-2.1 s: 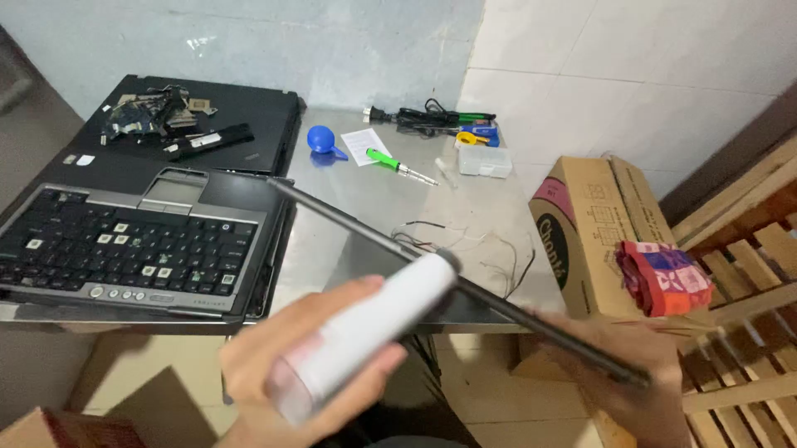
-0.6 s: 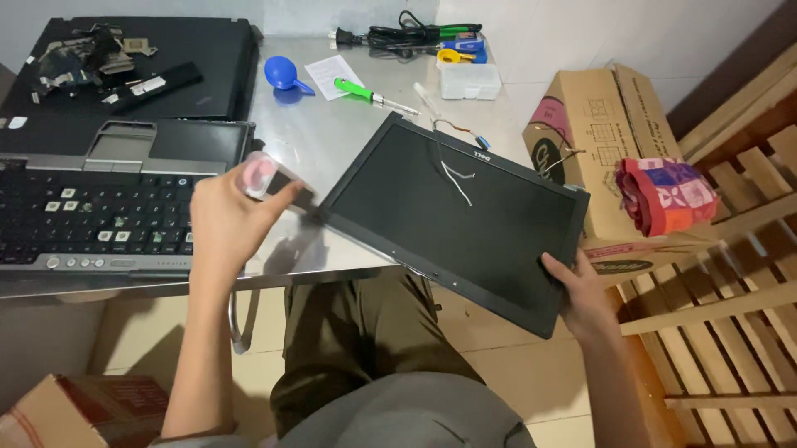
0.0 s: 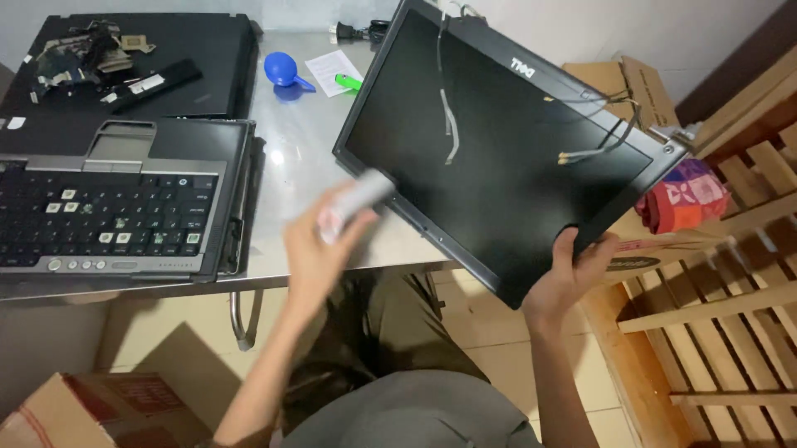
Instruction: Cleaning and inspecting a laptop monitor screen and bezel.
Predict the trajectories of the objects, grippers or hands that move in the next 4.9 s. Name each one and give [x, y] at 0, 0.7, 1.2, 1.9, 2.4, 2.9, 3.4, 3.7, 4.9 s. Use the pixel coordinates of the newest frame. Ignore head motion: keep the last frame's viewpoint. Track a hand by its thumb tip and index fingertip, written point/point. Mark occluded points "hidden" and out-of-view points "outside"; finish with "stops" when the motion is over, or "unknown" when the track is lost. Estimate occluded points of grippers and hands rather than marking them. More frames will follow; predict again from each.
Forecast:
Dell laptop display panel: [501, 147] [487, 132] [477, 129] [478, 129] [480, 130] [483, 140] [486, 143] [484, 146] [469, 147]
white cleaning brush: [355, 204] [296, 168] [435, 204] [384, 156] [461, 188] [449, 157] [345, 64] [425, 97] [187, 5]
left hand: [375, 217]/[356, 183] [320, 182]/[302, 155] [440, 223]/[424, 187] [396, 174]/[372, 141] [473, 205]/[456, 159] [468, 173]/[441, 125] [369, 72]/[341, 36] [441, 111]/[417, 65] outside
right hand: [572, 228]/[577, 236] [594, 180]/[583, 177] [579, 176]/[573, 176] [579, 179]/[576, 168] [579, 185]/[569, 190] [582, 194]/[583, 173] [585, 190]/[581, 177] [582, 193]/[578, 181] [579, 199]/[578, 192]

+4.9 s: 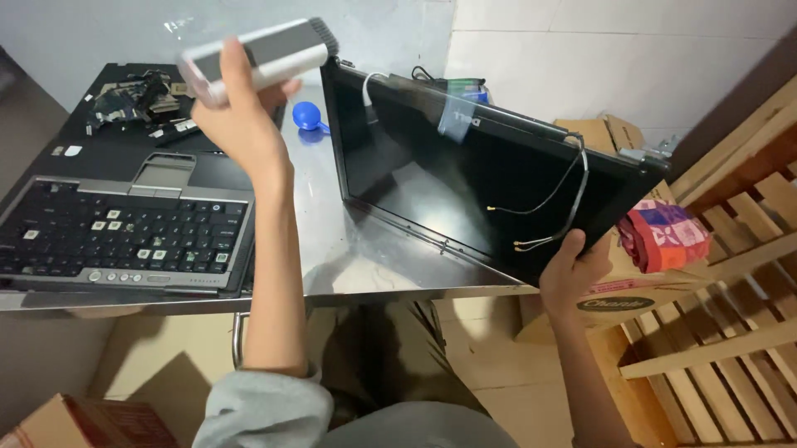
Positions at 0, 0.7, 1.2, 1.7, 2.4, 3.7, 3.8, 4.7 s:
Dell laptop display panel: [479, 182] [493, 178] [502, 164] [511, 159] [507, 166] [497, 178] [497, 178] [483, 192]
white cleaning brush: [259, 59] [282, 135] [330, 87] [342, 179] [438, 248] [387, 208] [442, 246] [530, 219]
left hand: [228, 49]/[246, 51] [250, 120]/[266, 124] [322, 103]/[309, 83] [354, 176]/[338, 168] [440, 257]/[430, 228] [401, 214]/[375, 185] [454, 266]/[435, 228] [544, 225]/[534, 193]
right hand: [579, 229]/[578, 225] [593, 224]/[588, 222] [596, 208]/[591, 200] [597, 206]/[587, 211] [595, 212]/[584, 229] [579, 238]/[582, 215] [570, 249]/[598, 224] [689, 200]/[575, 164]

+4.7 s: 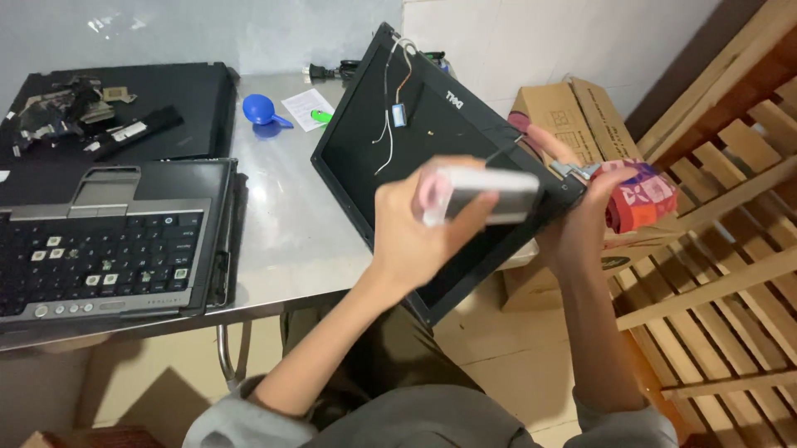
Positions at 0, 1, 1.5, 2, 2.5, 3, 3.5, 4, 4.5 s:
Dell laptop display panel: [438, 172] [421, 192] [413, 202] [412, 200] [410, 201] [411, 199] [415, 200] [412, 199] [408, 202]
white cleaning brush: [481, 197] [444, 232] [441, 263] [384, 248] [335, 202] [392, 231] [305, 126] [450, 232] [477, 212]
left hand: [496, 201]/[482, 169] [462, 250]/[445, 244] [458, 269]/[444, 261] [399, 258]/[386, 255] [344, 200]/[336, 201] [401, 252]/[390, 232] [326, 141]/[302, 139] [464, 251]/[457, 239] [483, 216]/[469, 213]
right hand: [640, 157]/[529, 131] [529, 194]/[517, 173] [533, 195]/[512, 180] stops

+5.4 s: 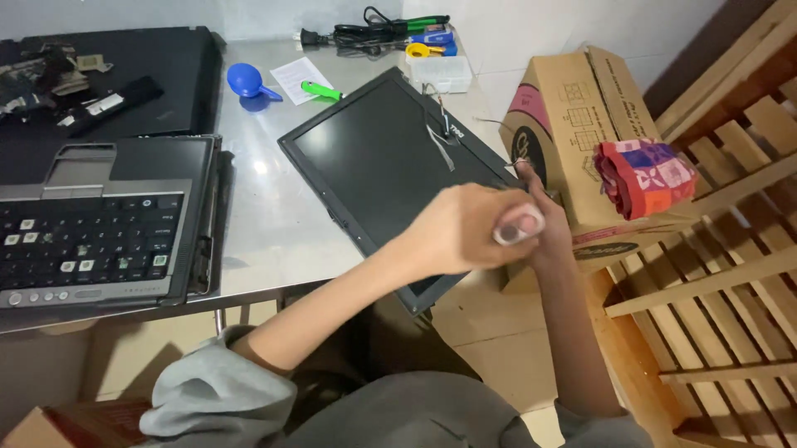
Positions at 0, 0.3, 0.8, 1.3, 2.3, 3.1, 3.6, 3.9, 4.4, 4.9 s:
white cleaning brush: [518, 225] [445, 122] [486, 144] [451, 227] [497, 170] [483, 148] [381, 214] [474, 154] [367, 190] [431, 155]
left hand: [524, 234]/[517, 210] [457, 122]/[450, 120] [497, 161]/[485, 138] [463, 228]/[452, 231] [485, 207]/[484, 190] [488, 180]/[487, 156] [368, 243]/[376, 219] [475, 182]/[488, 148] [354, 213]/[370, 202] [428, 169]/[451, 138]
right hand: [537, 186]/[520, 170] [540, 180]/[520, 166] [540, 179]/[519, 168] [560, 177]/[520, 165] stops

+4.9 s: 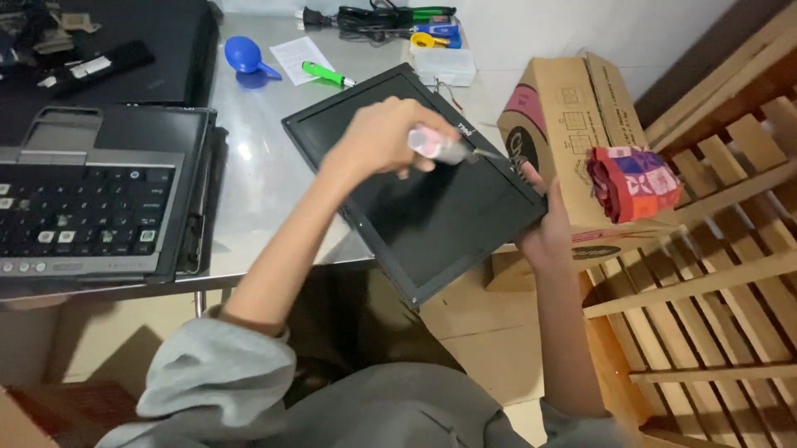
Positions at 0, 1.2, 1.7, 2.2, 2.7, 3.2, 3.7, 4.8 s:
white cleaning brush: [438, 146] [315, 150] [441, 95] [321, 109] [354, 144] [382, 149] [412, 140] [436, 124]
left hand: [435, 160]/[460, 129] [297, 173]/[331, 147] [441, 115]/[449, 75] [319, 125]/[316, 97] [366, 163]/[360, 141] [388, 152]/[369, 124] [429, 157]/[404, 132] [432, 135]/[435, 115]

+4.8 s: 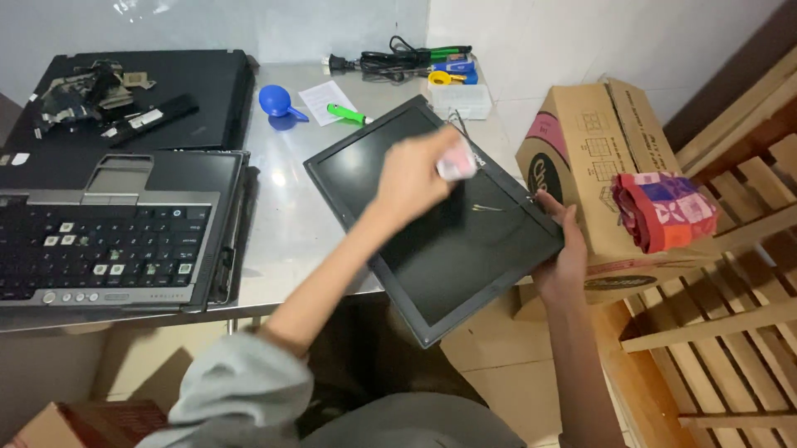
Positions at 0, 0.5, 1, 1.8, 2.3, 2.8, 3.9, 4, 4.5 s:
Dell laptop display panel: [432, 217] [472, 153] [374, 213] [392, 215] [392, 215] [392, 215] [392, 215] [392, 215] [403, 202]
white cleaning brush: [456, 158] [333, 281] [53, 230] [137, 196] stops
left hand: [453, 167]/[455, 148] [350, 298]/[334, 269] [59, 204]/[37, 196] [390, 295]/[395, 276] outside [237, 15]/[251, 32] [396, 123]/[387, 125] [391, 121]/[377, 123] [327, 161]/[297, 136]
right hand: [577, 206]/[541, 193] [569, 167]/[585, 102] [477, 289]/[443, 262] [501, 242]/[470, 208] [507, 74]/[493, 61] outside [676, 239]/[649, 253] [613, 220]/[594, 227] [446, 162]/[450, 139]

